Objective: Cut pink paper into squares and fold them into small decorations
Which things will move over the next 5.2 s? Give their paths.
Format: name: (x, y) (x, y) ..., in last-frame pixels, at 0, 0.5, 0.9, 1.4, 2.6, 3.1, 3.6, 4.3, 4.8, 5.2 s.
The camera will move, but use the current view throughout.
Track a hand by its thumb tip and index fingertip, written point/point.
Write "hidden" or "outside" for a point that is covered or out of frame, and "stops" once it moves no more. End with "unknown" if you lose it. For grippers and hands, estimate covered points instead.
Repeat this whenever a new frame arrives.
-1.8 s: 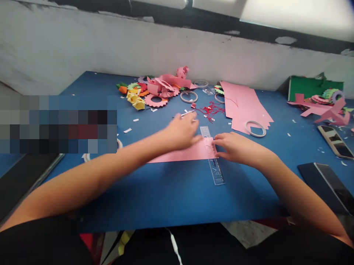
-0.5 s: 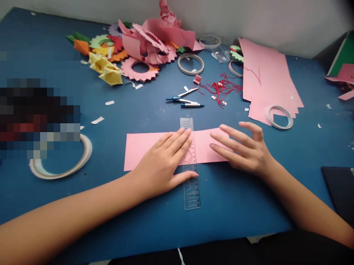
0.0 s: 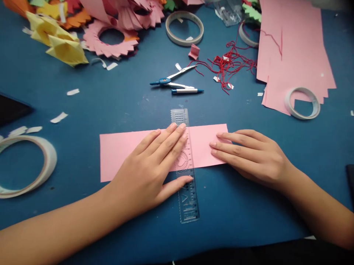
clear plastic ruler: (185, 166) (185, 164) (185, 165) (186, 166) (129, 173) (134, 171) (138, 173) (141, 173) stops
pink paper strip: (165, 152) (165, 152) (165, 152) (161, 153) (145, 154) (146, 153) stops
stack of pink paper squares: hidden hidden hidden hidden (182, 144) (178, 135) (182, 140) (182, 138) (182, 137) (178, 135)
left hand: (190, 175)/(188, 137) (189, 175)/(188, 137) (189, 176)/(190, 137) (191, 176)/(190, 138) (135, 184)/(138, 139) (140, 181)/(141, 138) (142, 184)/(146, 142) (144, 184)/(145, 142) stops
right hand: (227, 158)/(214, 153) (227, 157)/(212, 155) (226, 156)/(214, 155) (217, 150)/(211, 152) (179, 168)/(183, 151) (186, 158)/(181, 149) (186, 167)/(180, 155) (189, 158)/(181, 150) (189, 158)/(182, 151) (176, 148)/(182, 150)

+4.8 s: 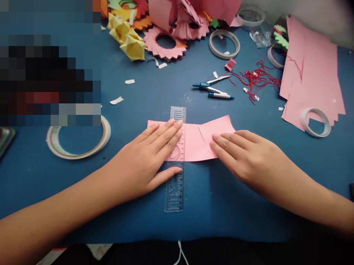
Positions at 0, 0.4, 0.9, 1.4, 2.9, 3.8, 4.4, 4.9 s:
clear plastic ruler: (176, 158) (176, 159) (176, 162) (152, 158) (134, 168) stops
pink paper strip: (184, 142) (183, 142) (167, 141) (176, 146) (180, 151) hidden hidden hidden
stack of pink paper squares: (217, 134) (215, 132) (206, 69) (214, 150) (202, 152) (229, 150) (221, 144) (221, 141)
left hand: (180, 169)/(184, 134) (181, 169)/(184, 133) (181, 169)/(186, 133) (169, 156)/(175, 135) (172, 160)/(178, 146) (220, 157)/(231, 144) (214, 161)/(219, 142) (217, 161)/(220, 142)
right hand: (224, 151)/(213, 146) (216, 141)/(214, 145) (214, 64)/(223, 82) (222, 167)/(217, 161) (199, 171)/(201, 164) (236, 162)/(235, 148) (288, 124)/(292, 125) (283, 112)/(293, 122)

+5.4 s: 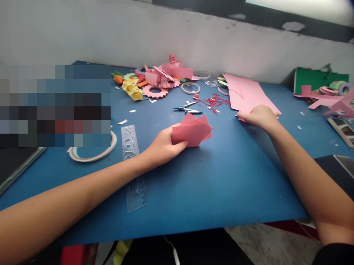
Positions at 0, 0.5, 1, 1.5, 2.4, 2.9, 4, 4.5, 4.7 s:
stack of pink paper squares: (192, 130) (192, 129) (187, 125) (193, 128) (196, 134) (199, 128) (205, 118) stops
pink paper square: (248, 116) (252, 107) (238, 105) hidden hidden hidden hidden hidden hidden
pink paper square: hidden hidden hidden hidden hidden hidden (181, 126) (186, 125) (189, 132)
left hand: (191, 142)/(194, 132) (191, 141)/(192, 131) (186, 134)/(188, 126) (193, 133)/(195, 128) (195, 139)/(198, 124) (184, 134)/(186, 137) (179, 127)/(171, 138) (182, 130)/(175, 140) (181, 135)/(172, 144)
right hand: (238, 114)/(249, 120) (248, 111)/(251, 117) (240, 107)/(236, 113) (200, 130)/(205, 114) (200, 138)/(195, 132) (204, 136)/(195, 134) (210, 124)/(218, 133) (207, 126)/(210, 114) (212, 121)/(208, 116)

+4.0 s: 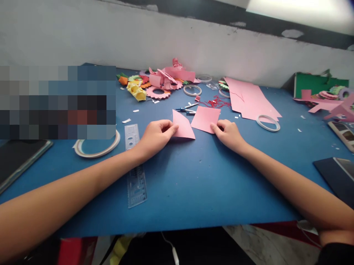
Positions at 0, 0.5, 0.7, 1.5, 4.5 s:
stack of pink paper squares: (206, 119) (210, 129) stops
pink paper square: (183, 126) (188, 125) (190, 132) (194, 139) (189, 128)
blue and white drawing compass: (187, 110) (187, 110) (187, 110) (196, 103) (212, 130)
left hand: (181, 126)/(173, 137) (183, 129)/(176, 139) (182, 135)/(174, 143) (182, 140)/(177, 146) (180, 129)/(178, 133)
right hand: (210, 125)/(218, 134) (207, 127)/(211, 115) (212, 122)/(209, 118) (198, 111)/(199, 115) (173, 180)/(151, 179)

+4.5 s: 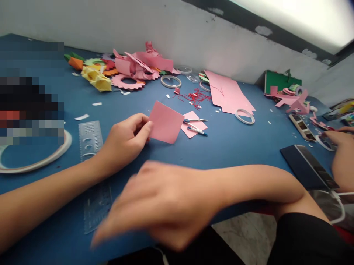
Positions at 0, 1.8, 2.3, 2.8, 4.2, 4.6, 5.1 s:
pink paper square: (165, 123) (167, 133) (165, 133) (160, 125) (161, 133) (158, 145) (154, 147)
left hand: (154, 125)/(153, 131) (162, 133)/(165, 134) (162, 134)/(165, 133) (161, 129)/(162, 128) (158, 124)/(160, 137) (156, 135)/(152, 147) (148, 144)/(154, 138)

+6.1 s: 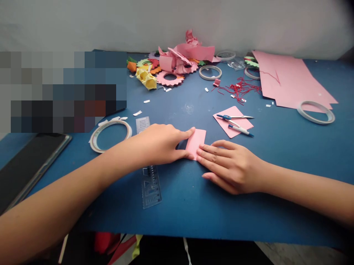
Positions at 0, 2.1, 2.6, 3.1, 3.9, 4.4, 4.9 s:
pink paper square: (195, 144) (196, 144) (195, 145) (196, 145) (196, 145) (198, 148) (204, 134)
left hand: (189, 153)/(193, 130) (191, 153)/(193, 130) (190, 153)/(193, 129) (190, 153)/(193, 130) (188, 153)/(193, 131) (197, 139)/(193, 139) (206, 137)/(206, 151)

